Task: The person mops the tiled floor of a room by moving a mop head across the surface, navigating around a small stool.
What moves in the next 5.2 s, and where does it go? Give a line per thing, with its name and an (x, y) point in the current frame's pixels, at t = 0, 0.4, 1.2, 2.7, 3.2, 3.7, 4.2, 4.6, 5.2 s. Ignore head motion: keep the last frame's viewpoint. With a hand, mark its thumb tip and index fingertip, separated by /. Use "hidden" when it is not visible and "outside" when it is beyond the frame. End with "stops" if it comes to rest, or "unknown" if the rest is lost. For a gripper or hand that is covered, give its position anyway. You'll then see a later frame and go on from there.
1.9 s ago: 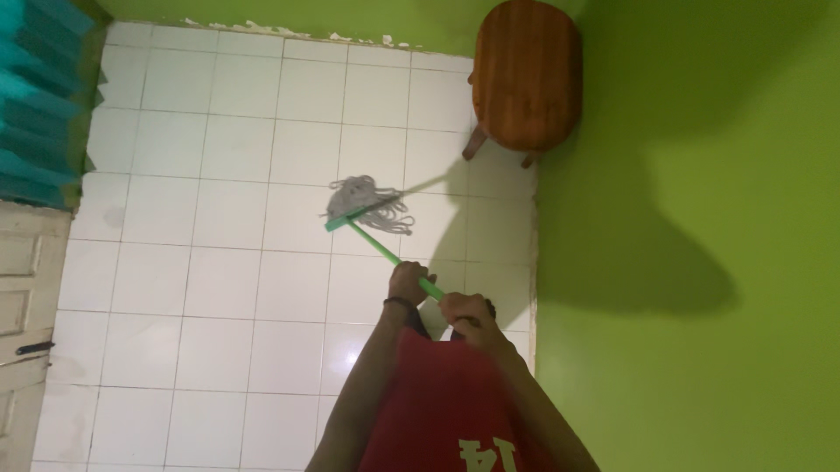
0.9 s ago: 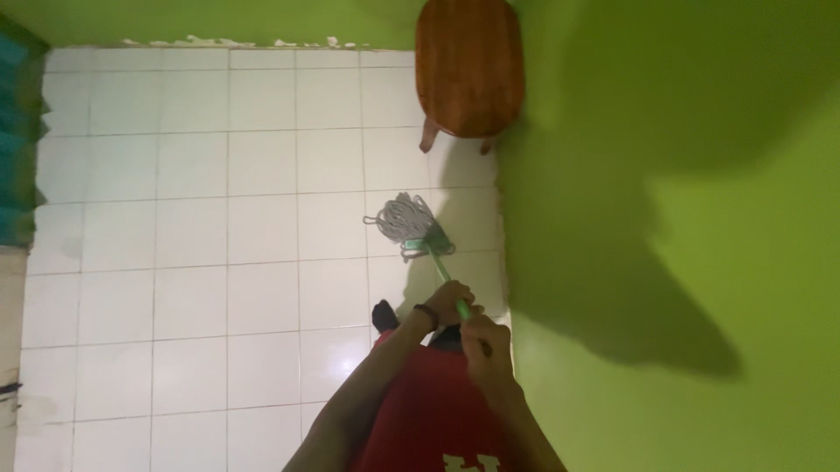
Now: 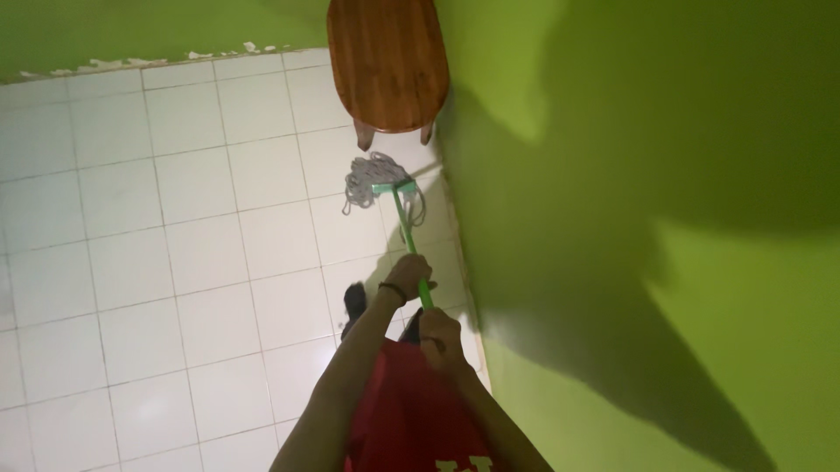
string mop with green handle: (395, 190) (404, 203) (396, 176) (441, 161) (443, 190) (429, 135) (434, 186) (432, 146) (462, 228)
left hand: (433, 285)/(421, 282) (452, 285)/(427, 286) (417, 267)/(398, 267) (461, 255)/(450, 247) (456, 256)/(450, 258) (441, 213)/(434, 209) (461, 259)/(448, 265) (458, 236)/(445, 230) (479, 272)/(470, 272)
right hand: (424, 338)/(429, 338) (434, 332)/(436, 338) (384, 323)/(386, 329) (445, 283)/(450, 292) (446, 294)/(448, 304) (419, 259)/(422, 259) (462, 310)/(471, 309) (457, 264)/(465, 270) (465, 288)/(469, 300)

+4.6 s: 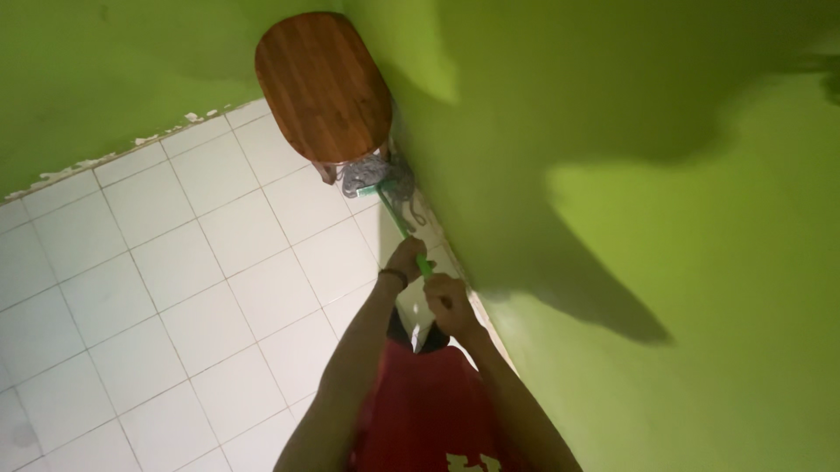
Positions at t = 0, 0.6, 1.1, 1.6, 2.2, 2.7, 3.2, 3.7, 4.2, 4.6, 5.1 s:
string mop with green handle: (378, 189) (427, 259) (394, 207) (393, 213) (387, 212) (385, 235) (364, 249) (357, 221) (371, 272) (318, 243) (359, 215)
left hand: (433, 261)/(420, 260) (460, 294)/(452, 296) (438, 268)/(427, 275) (443, 270)/(433, 277) (444, 271)/(436, 278) (457, 273)/(444, 282) (432, 282)/(431, 289) (430, 264)/(417, 276) (431, 293)/(431, 304) (391, 275)/(386, 282) (425, 256)/(418, 268)
right hand: (431, 297)/(440, 301) (442, 321)/(448, 332) (431, 328)/(436, 326) (431, 309)/(442, 319) (448, 328)/(455, 329) (455, 309)/(465, 314) (443, 321)/(452, 327) (434, 311)/(439, 318) (430, 337)/(440, 340) (401, 327)/(407, 329) (417, 303)/(426, 313)

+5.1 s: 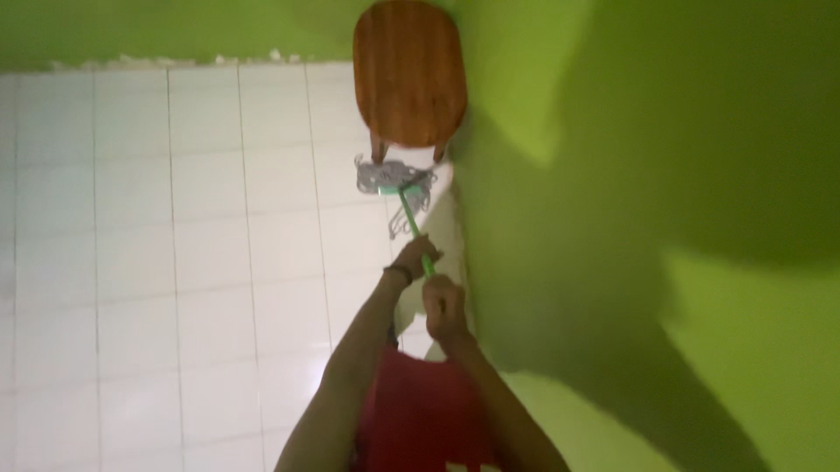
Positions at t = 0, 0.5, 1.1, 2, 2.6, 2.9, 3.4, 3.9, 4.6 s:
string mop with green handle: (400, 191) (420, 241) (390, 208) (379, 223) (406, 239) (415, 261) (311, 289) (298, 282) (419, 262)
left hand: (444, 253)/(432, 261) (457, 286)/(450, 285) (439, 271)/(428, 279) (425, 287)/(420, 292) (462, 296)/(458, 300) (445, 319)/(450, 316) (385, 341)/(385, 345) (383, 320)/(377, 327) (458, 313)/(457, 313)
right hand: (430, 294)/(435, 306) (440, 305)/(447, 317) (436, 317)/(442, 320) (426, 329)/(427, 330) (459, 333)/(459, 340) (439, 354)/(449, 360) (404, 391)/(414, 395) (393, 365)/(390, 363) (442, 350)/(452, 357)

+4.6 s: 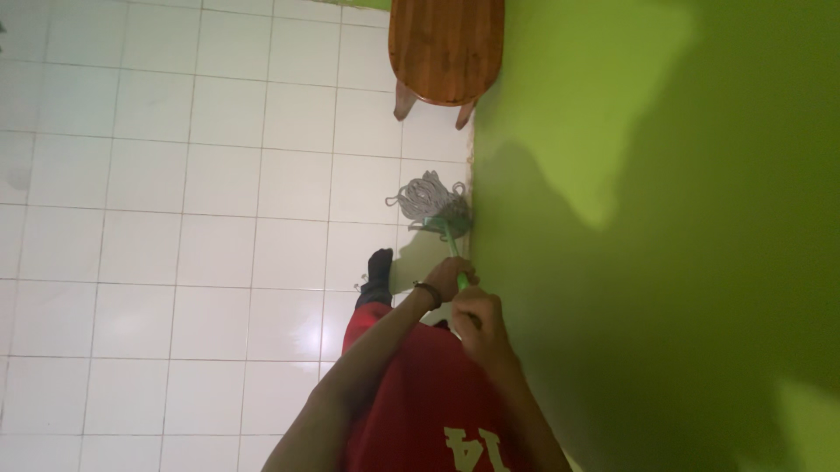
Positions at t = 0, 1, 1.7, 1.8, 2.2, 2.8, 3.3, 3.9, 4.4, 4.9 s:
string mop with green handle: (445, 224) (306, 219) (408, 226) (410, 223) (361, 213) (232, 231) (303, 227) (356, 222) (236, 217) (254, 201)
left hand: (473, 284)/(471, 283) (377, 280)/(365, 282) (450, 284)/(444, 285) (447, 281)/(448, 280) (423, 269)/(421, 263) (333, 276)/(327, 276) (386, 278)/(376, 284) (404, 288)/(402, 288) (334, 269)/(328, 271) (358, 264)/(348, 267)
right hand: (459, 313)/(468, 322) (381, 331)/(393, 338) (436, 317)/(448, 330) (439, 312)/(439, 317) (439, 314)/(443, 313) (340, 316)/(350, 316) (372, 326)/(376, 341) (375, 336)/(384, 335) (334, 322)/(337, 317) (348, 316)/(354, 324)

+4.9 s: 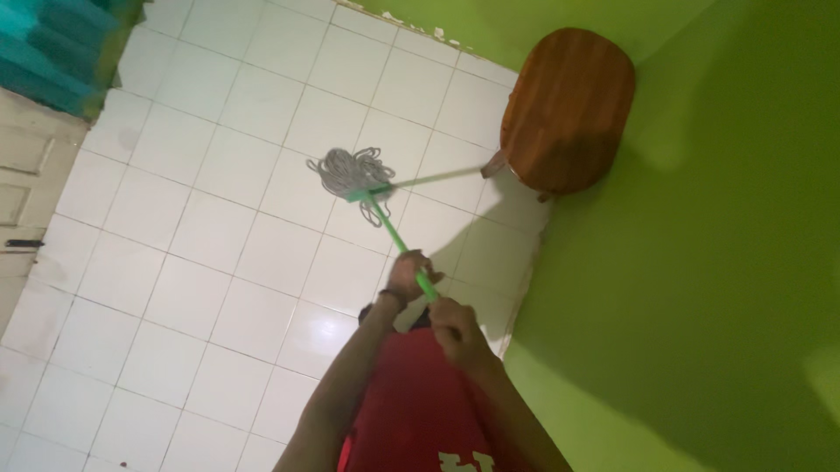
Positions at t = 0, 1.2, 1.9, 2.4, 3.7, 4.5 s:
string mop with green handle: (370, 194) (492, 217) (384, 157) (363, 137) (418, 90) (380, 158)
left hand: (441, 274)/(430, 274) (516, 281)/(507, 281) (438, 235)/(430, 240) (439, 218)/(425, 219) (447, 193)/(438, 184) (426, 218)/(424, 226)
right hand: (442, 325)/(446, 335) (501, 315)/(514, 319) (439, 275)/(445, 276) (439, 244)/(442, 243) (440, 217)/(446, 221) (428, 241)/(434, 248)

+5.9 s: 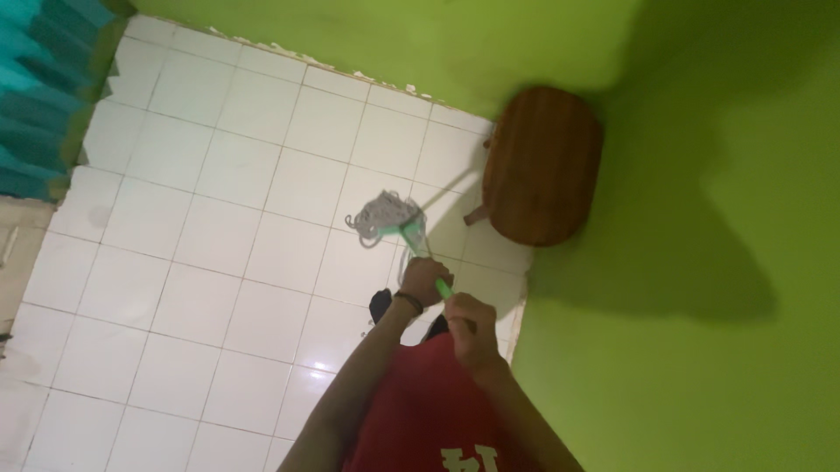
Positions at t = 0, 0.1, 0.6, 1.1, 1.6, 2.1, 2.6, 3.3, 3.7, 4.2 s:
string mop with green handle: (400, 228) (406, 209) (429, 221) (454, 221) (448, 192) (346, 215) (370, 212) (418, 216) (341, 214) (329, 216)
left hand: (448, 286)/(443, 288) (450, 272)/(440, 278) (475, 284)/(462, 286) (485, 286)/(476, 284) (472, 272)/(461, 269) (402, 280)/(401, 281) (438, 269)/(429, 272) (452, 274)/(450, 271) (407, 269)/(404, 271) (419, 261)/(403, 266)
right hand: (455, 317)/(459, 323) (448, 314)/(450, 324) (477, 316)/(476, 322) (495, 319)/(494, 322) (474, 303)/(478, 311) (419, 328)/(424, 336) (447, 307)/(453, 319) (454, 313)/(458, 316) (428, 315)/(429, 314) (431, 295)/(438, 304)

